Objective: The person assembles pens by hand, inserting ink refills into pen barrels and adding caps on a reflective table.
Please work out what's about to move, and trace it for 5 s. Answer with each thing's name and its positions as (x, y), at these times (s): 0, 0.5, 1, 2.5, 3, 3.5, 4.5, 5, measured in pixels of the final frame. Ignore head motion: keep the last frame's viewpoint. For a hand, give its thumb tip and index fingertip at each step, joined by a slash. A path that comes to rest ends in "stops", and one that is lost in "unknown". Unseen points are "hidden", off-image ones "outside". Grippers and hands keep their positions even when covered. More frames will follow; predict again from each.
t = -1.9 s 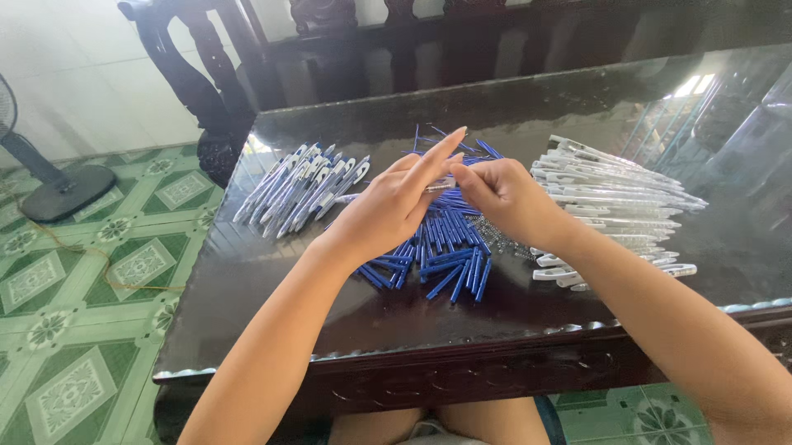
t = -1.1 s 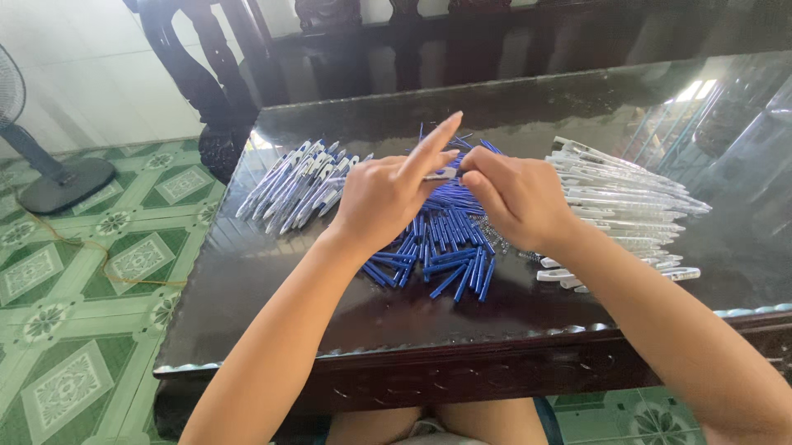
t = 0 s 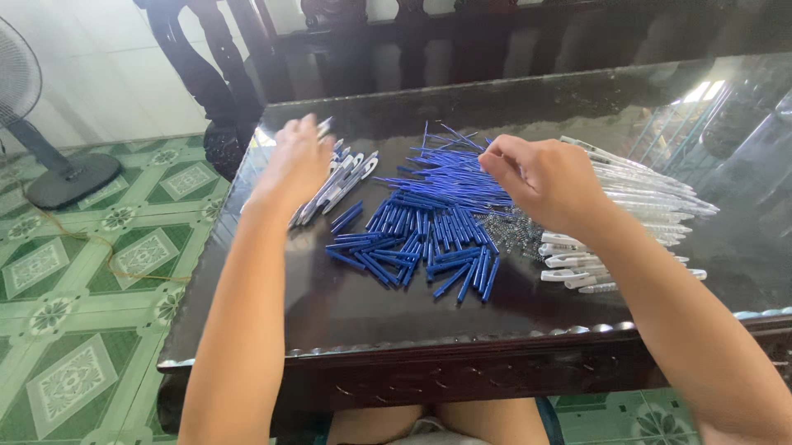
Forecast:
white and clear pen: (318, 132) (306, 155) hidden hidden hidden hidden hidden hidden
white and clear pen barrel: hidden hidden hidden (442, 180) (446, 187) (452, 178) (434, 157) (433, 164)
left hand: (331, 144)/(313, 123) (317, 174)/(314, 145) (345, 156)/(337, 146) (434, 193)/(430, 192) (439, 196)/(435, 195) (442, 192)/(438, 198) (440, 175)/(451, 126) (441, 182)/(450, 132)
right hand: (485, 158)/(496, 171) (513, 156)/(518, 158) (564, 213)/(567, 205) (499, 212)/(494, 212) (480, 172)/(478, 175) (487, 161)/(484, 159) (494, 197)/(486, 190) (492, 193)/(486, 187)

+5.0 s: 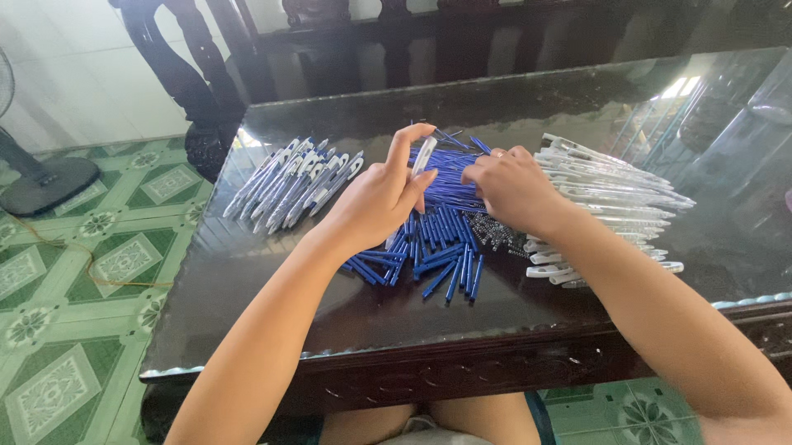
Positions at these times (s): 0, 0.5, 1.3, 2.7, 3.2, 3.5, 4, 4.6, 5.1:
white and clear pen barrel: (420, 163) (426, 172) (425, 185) (411, 172) (408, 168) (405, 167) (403, 166) (406, 177) (423, 183)
blue ink refill: hidden (495, 124) (471, 173) (451, 158) (451, 152) (444, 149) hidden hidden hidden
dark blue plastic pen tube: hidden hidden hidden (492, 128) (494, 124) (491, 122) (465, 138) (442, 166) hidden
left hand: (428, 181)/(436, 131) (428, 187)/(444, 148) (448, 185)/(453, 180) (431, 174)/(438, 168) (428, 171)/(434, 167) (425, 169)/(430, 164) (426, 166)/(429, 162) (433, 184)/(434, 155) (434, 191)/(447, 135)
right hand: (479, 191)/(473, 185) (486, 129)/(493, 120) (447, 187)/(452, 174) (505, 115)/(498, 108) (506, 114)/(504, 106) (502, 117)/(504, 108) (486, 128)/(473, 121) (462, 160)/(455, 161) (457, 171)/(456, 171)

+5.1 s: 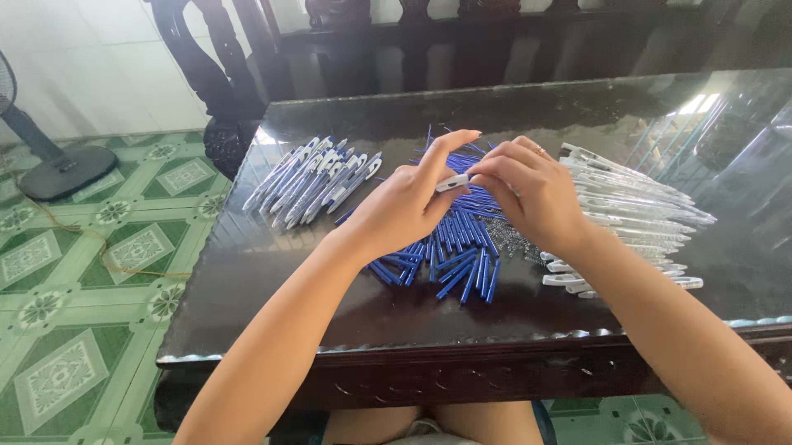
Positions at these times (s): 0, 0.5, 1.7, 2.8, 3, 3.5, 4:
white and clear pen barrel: (443, 185) (438, 182) (329, 155) hidden hidden hidden hidden
white and clear pen barrel: hidden hidden hidden (532, 153) (517, 168) (466, 149) (466, 160)
left hand: (455, 194)/(471, 139) (451, 185)/(469, 154) (337, 165)/(334, 144) (519, 233)/(510, 152) (504, 206)/(500, 164) (456, 170)/(453, 163) (435, 185)/(466, 146)
right hand: (477, 176)/(476, 175) (473, 173)/(475, 183) (558, 202)/(557, 193) (552, 140)/(573, 130) (541, 151)/(560, 141) (505, 237)/(504, 224) (510, 230)/(500, 230)

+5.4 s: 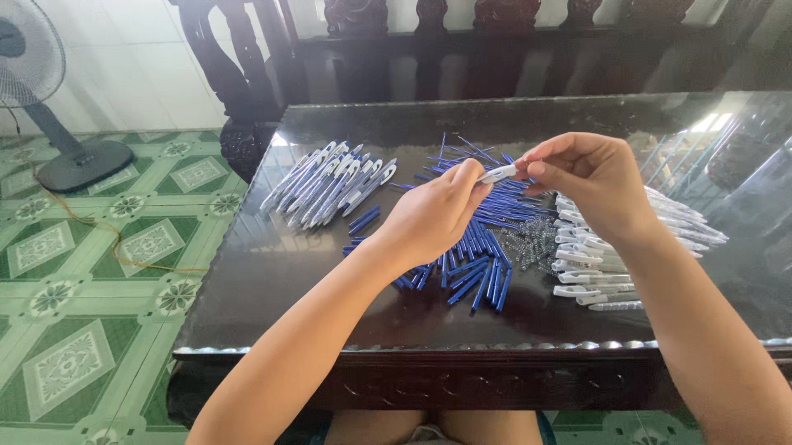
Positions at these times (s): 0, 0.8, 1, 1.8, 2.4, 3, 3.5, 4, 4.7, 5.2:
white and clear pen barrel: (486, 178) (480, 162) (483, 170) (481, 180) (476, 201) (431, 169) (438, 174) (446, 173) (454, 182) (453, 181)
blue ink refill: hidden hidden hidden (580, 124) (534, 195) (473, 130) (484, 144) (495, 149) (506, 159) (505, 159)
dark blue plastic pen tube: hidden hidden hidden hidden hidden hidden hidden (524, 189) (563, 134) (561, 134)
left hand: (485, 188)/(476, 191) (479, 177)/(474, 183) (482, 185)/(476, 189) (481, 188)/(472, 188) (502, 196)/(500, 210) (454, 158)/(456, 161) (461, 164)/(462, 174) (466, 171)/(470, 172) (478, 179)/(473, 179) (477, 179)/(474, 178)
right hand: (528, 167)/(525, 162) (511, 200)/(510, 195) (511, 211)/(511, 203) (541, 145)/(547, 144) (484, 219)/(491, 204) (468, 274)/(478, 265) (465, 283)/(473, 274) (522, 167)/(511, 151) (573, 127)/(575, 124) (571, 129)/(572, 125)

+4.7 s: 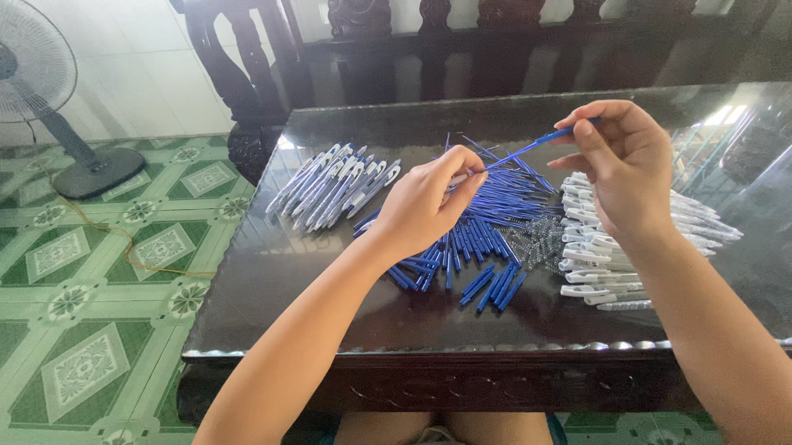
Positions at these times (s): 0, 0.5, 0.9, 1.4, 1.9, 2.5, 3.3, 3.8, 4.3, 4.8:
white and clear pen barrel: (455, 182) (455, 181) (456, 183) (458, 181) (469, 198) (449, 205) (479, 178) stops
dark blue plastic pen tube: (566, 131) (563, 131) (543, 148) (512, 164) hidden hidden hidden hidden hidden hidden
left hand: (480, 179)/(475, 179) (479, 179)/(476, 177) (480, 182)/(473, 187) (482, 183)/(481, 161) (490, 214)/(504, 137) (481, 215)/(516, 141) (468, 188)/(465, 174) stops
right hand: (576, 124)/(577, 120) (574, 126)/(574, 122) (548, 148)/(558, 137) (544, 158)/(537, 150) (503, 191)/(496, 186) (509, 187)/(521, 195) (530, 159)/(548, 196) (525, 155)/(543, 213) (521, 167)/(521, 180) (526, 159)/(528, 203)

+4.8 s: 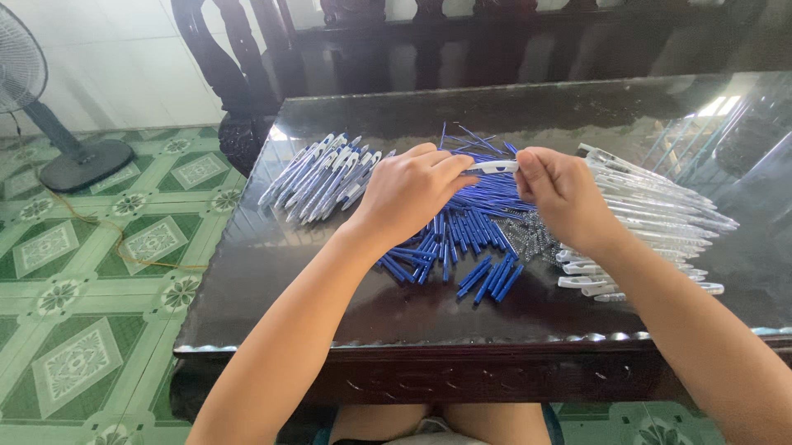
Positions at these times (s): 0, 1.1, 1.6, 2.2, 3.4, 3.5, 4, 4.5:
white and clear pen barrel: (476, 169) (288, 153) (286, 160) hidden hidden hidden hidden hidden
white and clear pen barrel: hidden hidden hidden hidden (476, 190) (476, 190) (485, 190) (480, 167)
left hand: (467, 179)/(466, 167) (288, 153)/(284, 171) (290, 146)/(271, 155) (282, 127)/(269, 141) (466, 201)/(467, 201) (465, 202)/(465, 202) (471, 203)/(476, 196) (473, 186)/(473, 178)
right hand: (522, 151)/(524, 196) (565, 143)/(575, 157) (581, 185)/(582, 176) (581, 170)/(586, 178) (516, 226)/(517, 219) (520, 223)/(516, 216) (515, 172)/(516, 163) (510, 173)/(504, 168)

